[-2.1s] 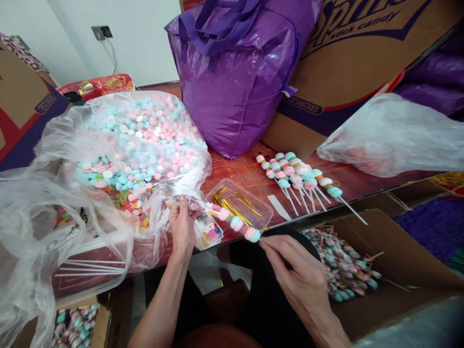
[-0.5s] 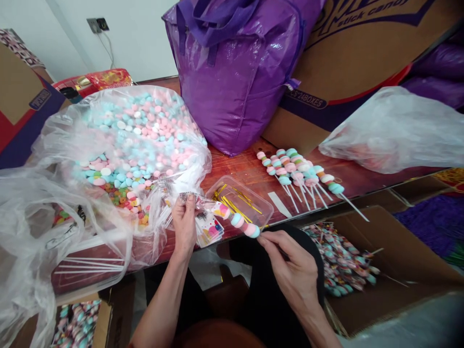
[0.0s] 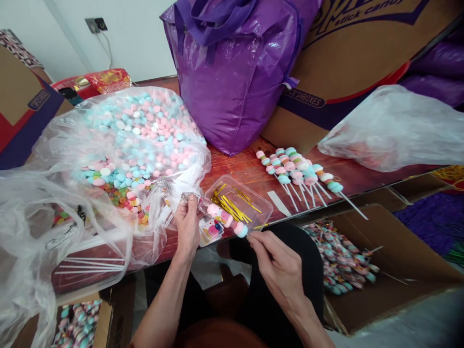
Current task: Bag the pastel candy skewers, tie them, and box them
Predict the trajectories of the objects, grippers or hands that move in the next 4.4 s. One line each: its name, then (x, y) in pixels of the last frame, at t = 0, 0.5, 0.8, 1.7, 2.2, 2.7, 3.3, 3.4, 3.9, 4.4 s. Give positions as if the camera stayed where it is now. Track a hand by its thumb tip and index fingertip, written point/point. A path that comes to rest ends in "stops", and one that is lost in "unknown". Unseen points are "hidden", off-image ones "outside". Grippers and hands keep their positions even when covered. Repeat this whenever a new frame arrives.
pastel candy skewer: (227, 218) (214, 219) (213, 212) (204, 208) (197, 200) (190, 199) (201, 194) (205, 194) stops
clear printed candy wrapper: (202, 204) (203, 205) (207, 205) (201, 204) (196, 198) (190, 197) (201, 194) (205, 193) stops
left hand: (194, 195)/(199, 201) (202, 196)/(209, 202) (211, 201)/(217, 206) (208, 202)/(216, 208) (210, 215)/(216, 216) (197, 216)/(196, 222) (206, 213)/(201, 217) (208, 212)/(203, 216) (208, 210)/(202, 210) (207, 207)/(201, 209)
right hand: (252, 239)/(245, 240) (234, 236)/(233, 250) (229, 231)/(230, 247) (223, 238)/(225, 254) (207, 234)/(205, 234) (224, 216)/(219, 226) (238, 187)/(234, 188) (235, 185)/(232, 189) (236, 189)/(231, 185) (238, 184)/(237, 185)

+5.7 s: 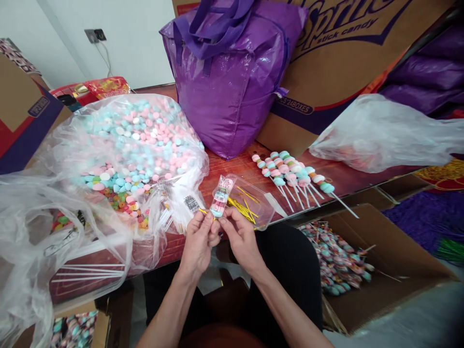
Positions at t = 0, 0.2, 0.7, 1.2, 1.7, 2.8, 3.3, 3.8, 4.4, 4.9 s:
pastel candy skewer: (220, 198) (222, 204) (221, 205) (209, 200) (187, 230) (390, 264) hidden hidden hidden hidden
clear printed candy wrapper: (221, 196) (223, 201) (222, 203) (209, 198) (185, 230) (390, 266) hidden hidden hidden hidden
gold twist tie: (207, 214) (216, 229) (213, 226) (209, 222) (211, 228) hidden hidden hidden hidden hidden
clear printed candy wrapper: hidden hidden hidden hidden hidden (197, 211) (214, 224) (225, 216) (225, 216) (214, 205)
left hand: (217, 213)/(211, 221) (219, 224)/(216, 227) (214, 222)/(216, 221) (212, 223)/(207, 224) (186, 223)/(207, 230) (203, 214)/(202, 219) (216, 225)/(208, 229) (224, 218)/(219, 217) (220, 207)/(210, 212) (206, 194)/(201, 201)
right hand: (221, 218)/(220, 223) (221, 224)/(221, 229) (221, 223)/(220, 229) (219, 228)/(208, 226) (217, 226)/(212, 237) (343, 252)/(335, 245) (226, 221)/(224, 225) (244, 219)/(244, 232) (249, 216)/(256, 237) (305, 172)/(306, 173)

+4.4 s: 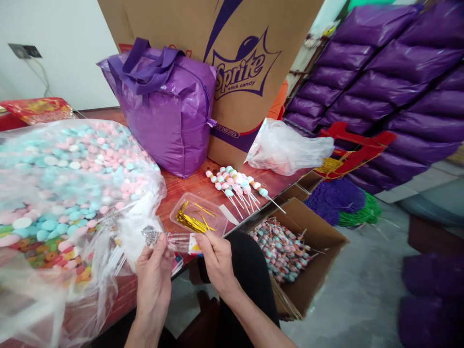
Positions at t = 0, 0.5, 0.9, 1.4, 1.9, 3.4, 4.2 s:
pastel candy skewer: hidden (240, 185) (214, 208) (200, 242) (187, 248) (175, 246) (165, 242)
clear printed candy wrapper: (176, 242) (168, 232) (164, 228) (163, 234) (157, 240) stops
left hand: (168, 235)/(163, 241) (158, 222)/(154, 229) (152, 225)/(151, 230) (154, 225)/(152, 233) (153, 231)/(153, 234) (163, 234)/(162, 234) (162, 234)/(167, 236)
right hand: (199, 236)/(208, 256) (243, 184)/(244, 185) (236, 226)/(232, 229) (230, 257)/(225, 260) (212, 260)/(211, 269) (197, 259)/(195, 273) (188, 257)/(185, 268)

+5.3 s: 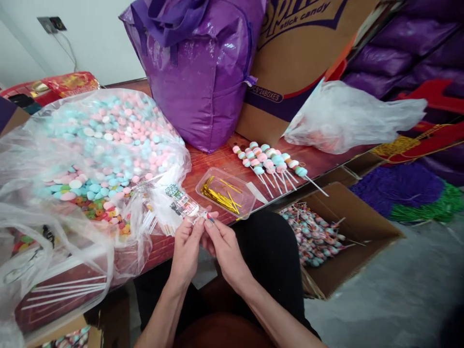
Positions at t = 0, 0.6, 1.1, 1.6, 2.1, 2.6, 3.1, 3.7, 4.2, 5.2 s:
pastel candy skewer: (186, 206) (184, 198) (188, 193) (208, 193) (205, 194) (213, 200) (217, 203) (202, 195) (207, 194) (245, 208)
clear printed candy wrapper: (183, 203) (184, 196) (188, 192) (209, 192) (206, 192) (215, 198) (217, 201) (202, 194) (207, 193) (243, 206)
gold twist tie: hidden hidden (219, 193) (208, 213) (207, 217) (209, 221) (208, 220) (207, 218) (226, 223) (274, 234)
left hand: (204, 218)/(209, 211) (189, 213)/(189, 222) (192, 207)/(189, 213) (207, 215)/(204, 214) (203, 214)/(199, 214) (204, 212)/(200, 223) (209, 215)/(207, 221) (205, 216)/(202, 216) (208, 217)/(205, 217) (237, 230)/(237, 228)
right hand: (205, 221)/(206, 238) (234, 197)/(229, 198) (225, 192)/(220, 192) (210, 213)/(206, 219) (212, 217)/(209, 223) (208, 220)/(213, 223) (211, 220)/(212, 224) (218, 220)/(205, 218) (213, 220)/(204, 224) (284, 242)/(271, 235)

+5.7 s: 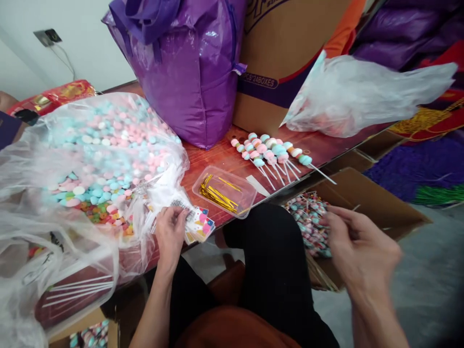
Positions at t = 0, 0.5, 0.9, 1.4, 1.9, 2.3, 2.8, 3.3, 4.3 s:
pastel candy skewer: hidden hidden hidden hidden hidden hidden (263, 153) (242, 167) (229, 209)
clear printed candy wrapper: (183, 213) (199, 212) (213, 203) (210, 200) (205, 201) (214, 198) (198, 194) (192, 192) (186, 199)
left hand: (185, 210)/(184, 214) (189, 209)/(183, 212) (214, 212)/(224, 222) (210, 201)/(206, 201) (207, 195)/(206, 198) (203, 192)/(201, 198) (184, 186)/(181, 192) (177, 185)/(179, 192) (173, 190)/(175, 203)
right hand: (332, 216)/(329, 208) (211, 211)/(218, 223) (221, 206)/(223, 223) (225, 204)/(224, 224) (228, 202)/(236, 219) (237, 193)/(248, 213) (263, 159)/(262, 157) (274, 179)/(267, 189) (279, 231)/(268, 231)

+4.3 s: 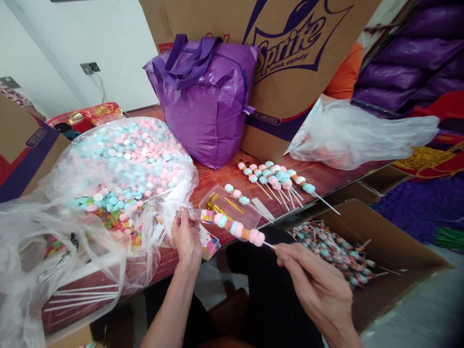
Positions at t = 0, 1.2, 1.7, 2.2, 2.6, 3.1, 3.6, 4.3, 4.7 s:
pastel candy skewer: (236, 228) (225, 228) (220, 232) (213, 225) (212, 222) (209, 226) (210, 225) (203, 221) (205, 217)
left hand: (186, 205)/(186, 217) (198, 207)/(203, 211) (204, 211)/(206, 213) (210, 216)/(215, 219) (221, 220)/(224, 224) (195, 206)/(205, 211) (203, 211)/(211, 214) (204, 213)/(210, 217) (210, 219)/(216, 221)
right hand: (284, 255)/(273, 252) (257, 247)/(251, 249) (242, 250)/(241, 266) (230, 242)/(227, 254) (230, 243)/(226, 251) (229, 246)/(229, 259) (224, 240)/(223, 253) (219, 240)/(219, 251) (219, 248)/(219, 260)

